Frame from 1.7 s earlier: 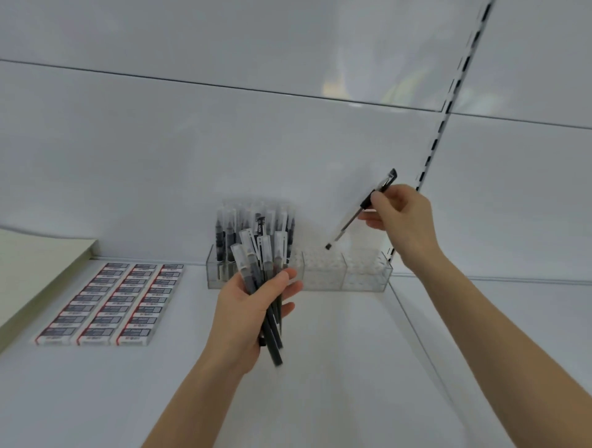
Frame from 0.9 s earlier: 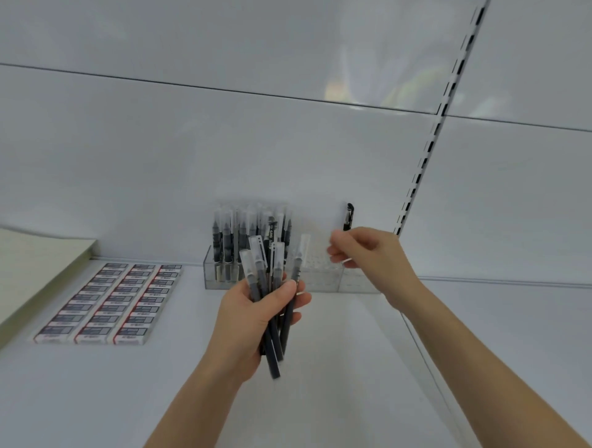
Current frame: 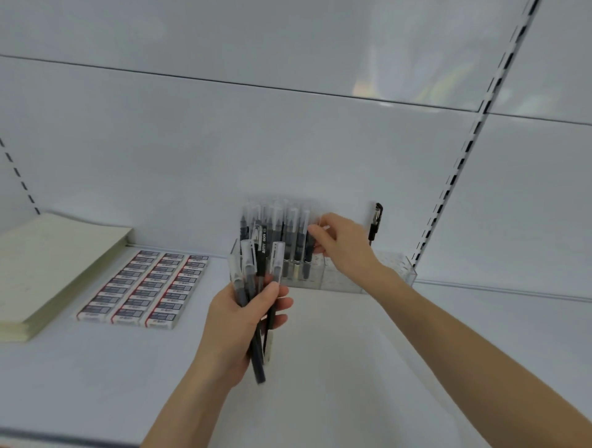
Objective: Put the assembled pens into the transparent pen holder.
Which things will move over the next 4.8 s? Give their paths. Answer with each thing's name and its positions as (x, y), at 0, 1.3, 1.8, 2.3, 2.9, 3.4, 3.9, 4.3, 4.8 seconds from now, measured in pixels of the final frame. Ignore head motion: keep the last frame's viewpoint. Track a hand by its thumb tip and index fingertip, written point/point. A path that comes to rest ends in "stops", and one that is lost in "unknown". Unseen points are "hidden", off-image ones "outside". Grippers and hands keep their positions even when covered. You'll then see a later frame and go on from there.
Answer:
bunch of black and clear pens: (256, 300) (264, 290) (285, 293) (286, 297) (287, 298) (308, 300) (311, 295) (309, 298) (311, 303)
clear-capped black pen: (273, 294) (321, 238) hidden hidden hidden hidden hidden hidden hidden
black-capped gel pen: hidden (284, 265) (318, 263) (399, 218) (389, 230) (383, 234) stops
black-capped gel pen: hidden (268, 257) (294, 258) (303, 264) (312, 268) (338, 269) (417, 225) (409, 221) (393, 237)
clear-capped black pen: hidden hidden (288, 287) (289, 291) (291, 293) (316, 293) (320, 284) (326, 288) (337, 290)
left hand: (275, 284)/(279, 280) (281, 271)/(284, 270) (306, 269)/(316, 271) (306, 272)/(307, 279) (307, 275)/(314, 278) (333, 276)/(336, 280) (330, 274)/(334, 280) (333, 287)/(335, 272) (341, 290)/(342, 280)
right hand: (311, 223)/(313, 232) (324, 217)/(320, 220) (323, 238)/(324, 243) (410, 204)/(406, 201) (394, 216)/(392, 216) (360, 239)/(358, 247) (429, 207)/(423, 207) (419, 203)/(412, 205) (393, 231)/(387, 240)

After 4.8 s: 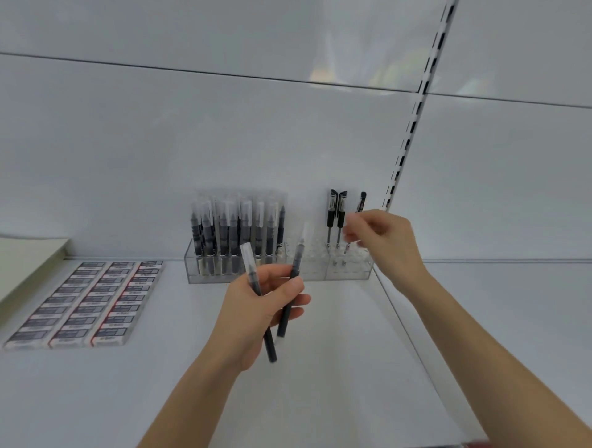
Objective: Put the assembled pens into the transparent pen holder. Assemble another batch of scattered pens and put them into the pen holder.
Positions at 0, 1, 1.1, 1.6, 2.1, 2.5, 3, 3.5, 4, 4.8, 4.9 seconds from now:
bunch of black and clear pens: (270, 297) (224, 310) (232, 305) (290, 247) (287, 212) (279, 236) (279, 240) hidden hidden hidden hidden
clear-capped black pen: (292, 282) (278, 233) (278, 233) (278, 233) hidden hidden hidden hidden hidden hidden hidden
left hand: (300, 280)/(300, 270) (231, 280)/(244, 276) (239, 283)/(246, 271) (267, 291)/(266, 279) (246, 354)/(249, 306) (255, 338)/(247, 307) (253, 339)/(247, 314) outside outside outside outside
right hand: (347, 216)/(342, 225) (278, 212)/(281, 217) (281, 218)/(286, 218) (302, 213)/(301, 216) (293, 188)/(292, 189) (280, 214)/(281, 217) (317, 274)/(322, 250) outside outside outside outside

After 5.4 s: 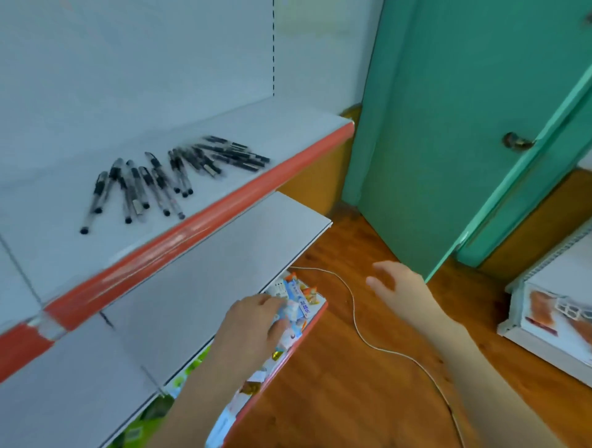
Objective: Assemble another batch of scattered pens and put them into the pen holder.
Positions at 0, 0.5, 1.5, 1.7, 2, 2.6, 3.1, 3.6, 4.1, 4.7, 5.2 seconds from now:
bunch of mostly black-capped pens: (128, 189) (128, 189) (168, 179) (171, 179) (173, 180) (155, 152) (118, 165) outside hidden hidden hidden
clear-capped black pen: hidden hidden (231, 148) (228, 147) (229, 142) (217, 107) (119, 106) outside hidden hidden hidden
left hand: (288, 306)/(283, 292) (237, 217)/(230, 219) (173, 167)/(158, 169) (172, 168)/(163, 166) (181, 168)/(156, 165) (166, 149)/(163, 145) (144, 163)/(135, 160) outside unknown
right hand: (367, 275)/(371, 260) (272, 173)/(269, 164) (224, 144)/(230, 145) (226, 141)/(231, 143) (230, 138)/(231, 140) (216, 107)/(216, 106) (111, 104)/(110, 106) unknown

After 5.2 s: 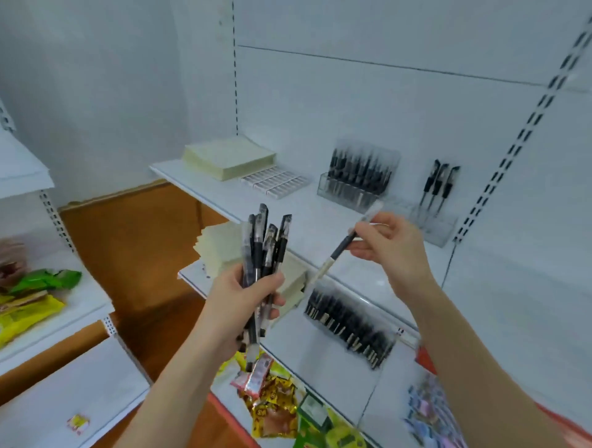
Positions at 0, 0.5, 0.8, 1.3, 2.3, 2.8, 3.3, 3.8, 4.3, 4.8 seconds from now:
bunch of mostly black-capped pens: (259, 277) (311, 217) (322, 195) (340, 183) (364, 194) (372, 195) (350, 186) (355, 188) (371, 193) (359, 187)
clear-capped black pen: (343, 246) (418, 171) (404, 167) (388, 171) hidden hidden hidden hidden hidden hidden
black-capped gel pen: hidden hidden (342, 176) (361, 172) (468, 182) (441, 174) (441, 174) hidden hidden hidden
black-capped gel pen: hidden hidden hidden hidden (375, 192) (385, 191) (444, 169) (425, 180) stops
black-capped gel pen: hidden hidden hidden hidden hidden hidden (362, 182) (371, 188) (392, 191) (449, 177)
clear-capped black pen: hidden hidden hidden (334, 173) (360, 186) (368, 185) (348, 179) (353, 181) (371, 189) (362, 181)
left hand: (284, 273)/(281, 269) (330, 212)/(329, 207) (340, 189)/(338, 184) (355, 183)/(355, 179) (378, 192)/(383, 189) (388, 189)/(393, 185) (366, 183)/(366, 182) (371, 184)/(372, 185) (390, 192)/(389, 193) (375, 182)/(363, 191)
right hand: (357, 224)/(363, 218) (432, 157)/(432, 159) (413, 154)/(412, 155) (404, 154)/(400, 163) (473, 172)/(474, 178) (405, 171)/(401, 179) (464, 149)/(468, 153) (431, 166)/(435, 173) (400, 173)/(399, 181) (460, 157)/(462, 161)

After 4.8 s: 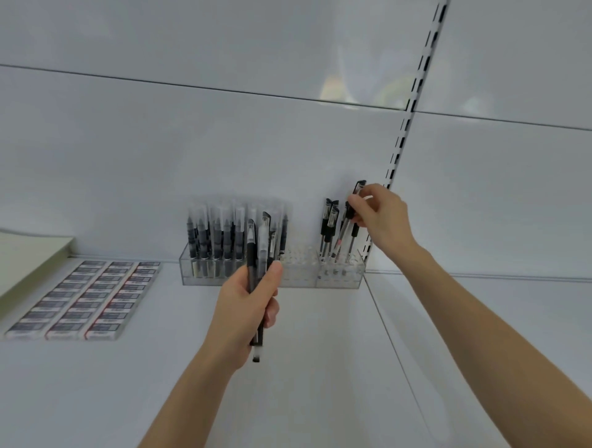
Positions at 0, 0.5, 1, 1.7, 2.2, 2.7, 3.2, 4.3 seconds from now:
bunch of mostly black-capped pens: (261, 280) (264, 274) (292, 280) (267, 285) (276, 283) (234, 276) (219, 289) (279, 293)
black-capped gel pen: (348, 218) (333, 237) hidden hidden hidden hidden hidden hidden
black-capped gel pen: hidden (281, 269) (313, 275) (358, 217) (347, 236) hidden hidden hidden
clear-capped black pen: (262, 268) (268, 269) (297, 280) (278, 277) (297, 283) (326, 215) (283, 244) (283, 241)
black-capped gel pen: hidden hidden hidden (270, 268) (281, 269) (242, 269) (237, 273) (364, 214)
left hand: (281, 263)/(270, 283) (284, 270)/(285, 268) (314, 275)/(315, 271) (284, 283)/(291, 275) (295, 281)/(300, 273) (253, 274)/(256, 272) (235, 284)/(237, 278) (279, 282)/(294, 287)
right hand: (351, 193)/(354, 197) (332, 220)/(336, 229) (319, 250)/(320, 258) (364, 192)/(364, 193) (357, 217)/(353, 227) (338, 192)/(334, 199) (280, 223)/(286, 233) (369, 197)/(367, 205)

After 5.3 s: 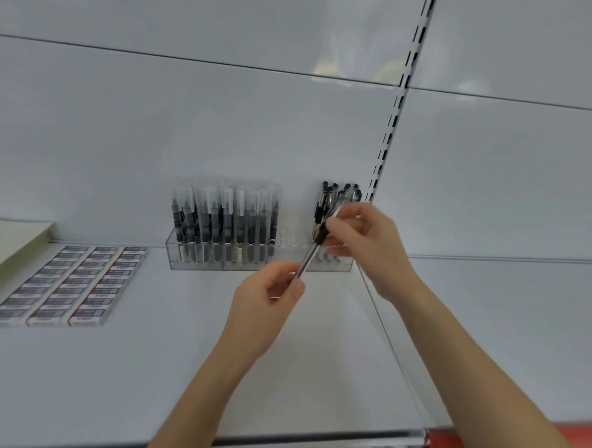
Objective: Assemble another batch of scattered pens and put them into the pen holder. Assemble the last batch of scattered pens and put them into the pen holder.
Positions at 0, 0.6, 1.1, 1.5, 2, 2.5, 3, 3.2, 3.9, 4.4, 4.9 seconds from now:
bunch of mostly black-capped pens: (316, 245) (325, 203) (322, 221) (323, 225) hidden hidden hidden hidden hidden hidden hidden
left hand: (302, 281)/(307, 265) (282, 330)/(271, 298) (281, 330)/(270, 300) (279, 332)/(270, 304) outside outside outside outside outside outside outside
right hand: (327, 220)/(332, 216) (332, 179)/(334, 173) (324, 207)/(326, 205) (380, 282)/(382, 272) outside outside outside outside outside outside outside

